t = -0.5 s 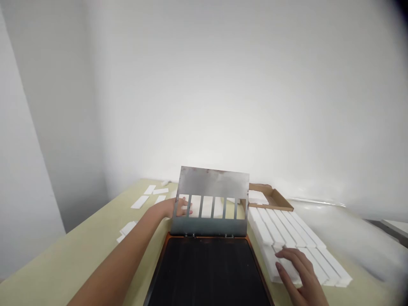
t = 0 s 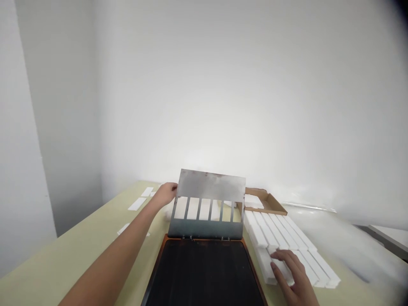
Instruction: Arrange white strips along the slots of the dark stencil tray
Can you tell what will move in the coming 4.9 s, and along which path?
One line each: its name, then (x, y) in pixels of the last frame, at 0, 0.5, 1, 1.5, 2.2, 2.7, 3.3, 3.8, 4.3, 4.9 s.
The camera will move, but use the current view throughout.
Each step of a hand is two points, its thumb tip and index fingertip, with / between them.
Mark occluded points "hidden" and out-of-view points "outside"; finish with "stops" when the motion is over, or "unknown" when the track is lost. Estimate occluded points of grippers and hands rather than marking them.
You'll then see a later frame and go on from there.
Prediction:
translucent film sheet with strips: (194, 207) (165, 156) (232, 266) (220, 265) (217, 298) outside outside outside outside outside
left hand: (183, 188)/(181, 184) (142, 150)/(144, 151) (200, 237)/(194, 225) (181, 256)/(180, 215) (232, 226)/(233, 239) (246, 247)/(254, 259) (250, 255)/(250, 266) (247, 255)/(249, 267) (247, 263)/(273, 278) (246, 263)/(269, 285)
right hand: (275, 266)/(274, 258) (269, 237)/(264, 223) (278, 223)/(275, 223) (257, 223)/(251, 228) (252, 240)/(253, 253) (264, 250)/(260, 264) (263, 254)/(263, 268) (262, 257)/(263, 271) (262, 257)/(266, 270) (276, 262)/(280, 284)

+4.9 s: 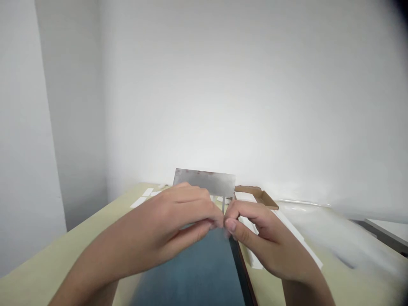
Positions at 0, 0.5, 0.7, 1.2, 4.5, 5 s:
translucent film sheet with strips: (190, 272) (209, 269) (205, 270) (198, 273) (198, 274) (197, 267)
left hand: (206, 222)/(221, 235) (196, 229)/(211, 246) (198, 227)/(212, 243) (189, 233)/(205, 248) unknown
right hand: (228, 221)/(234, 239) (233, 222)/(240, 242) (228, 229)/(235, 244) (231, 235)/(248, 254) (246, 242)/(262, 258) (237, 240)/(251, 258)

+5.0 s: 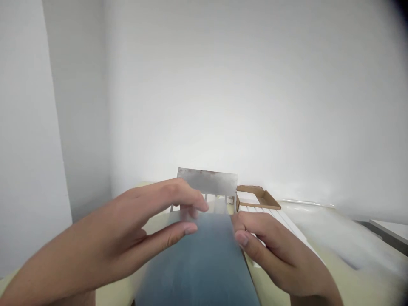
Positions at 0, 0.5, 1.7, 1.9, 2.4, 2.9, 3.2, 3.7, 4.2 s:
translucent film sheet with strips: (194, 262) (222, 242) (257, 269) (250, 267) (243, 257) (255, 247) (269, 240) (252, 255) (246, 251)
left hand: (184, 222)/(200, 209) (229, 245)/(267, 244) (227, 227)/(246, 247) (213, 217)/(230, 234) (200, 206)/(224, 222) (198, 214)/(222, 228) (253, 245)/(281, 197) (244, 233)/(267, 210) (238, 224)/(258, 232)
right hand: (235, 237)/(249, 255) (241, 211)/(247, 234) (250, 204)/(240, 208) (259, 226)/(244, 226) (262, 204)/(260, 213) (280, 185)/(281, 191) (267, 200)/(265, 199) (251, 199)/(246, 200) (256, 195)/(249, 193)

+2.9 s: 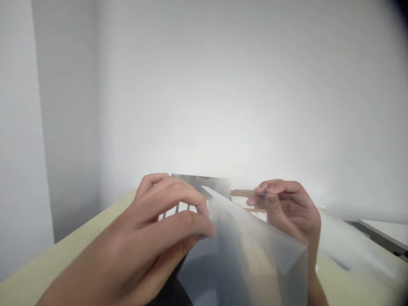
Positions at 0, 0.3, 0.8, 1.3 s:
translucent film sheet with strips: (244, 255) (257, 247) (242, 263) (236, 260)
left hand: (188, 224)/(211, 237) (243, 253)/(266, 204) (235, 241)/(255, 217) (229, 232)/(247, 239)
right hand: (268, 191)/(269, 197) (256, 206)/(254, 206) (241, 206)/(236, 206) (247, 201)/(239, 200)

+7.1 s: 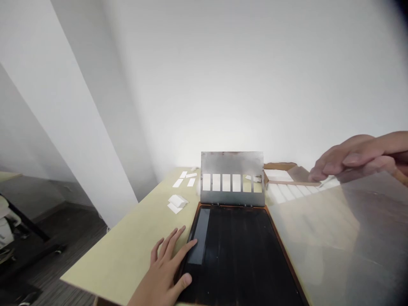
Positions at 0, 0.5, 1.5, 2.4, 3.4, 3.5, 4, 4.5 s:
translucent film sheet with strips: (338, 238) (293, 234) (233, 209) (241, 211) (251, 217) (252, 219) (253, 221) (270, 227)
left hand: (191, 275)/(194, 241) (245, 199)/(246, 188) (240, 180)/(242, 186) (243, 184)/(246, 192) (240, 185)/(253, 196) (240, 186)/(255, 197) (236, 183)/(248, 195) (230, 191)/(239, 205)
right hand: (376, 162)/(346, 166) (377, 191)/(344, 194) (252, 180)/(253, 190) (257, 182)/(259, 192) (259, 184)/(261, 196) (259, 183)/(261, 196) (261, 180)/(261, 192) (283, 167)/(281, 179)

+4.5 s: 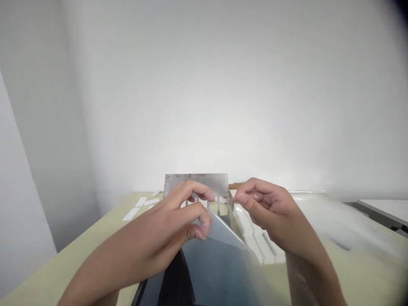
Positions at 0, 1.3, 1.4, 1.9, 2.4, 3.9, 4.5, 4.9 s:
translucent film sheet with strips: (226, 259) (275, 212) (284, 217) (278, 222) (264, 223) (200, 249) (196, 258) (194, 267)
translucent white strip: (224, 234) (175, 279) (171, 282) (183, 247) (169, 296) (162, 288) stops
right hand: (236, 194)/(237, 205) (276, 167)/(276, 173) (274, 168)/(273, 174) (272, 170)/(273, 179) (265, 173)/(265, 181) (222, 194)/(221, 205) (215, 209)/(212, 212) (212, 214)/(215, 223)

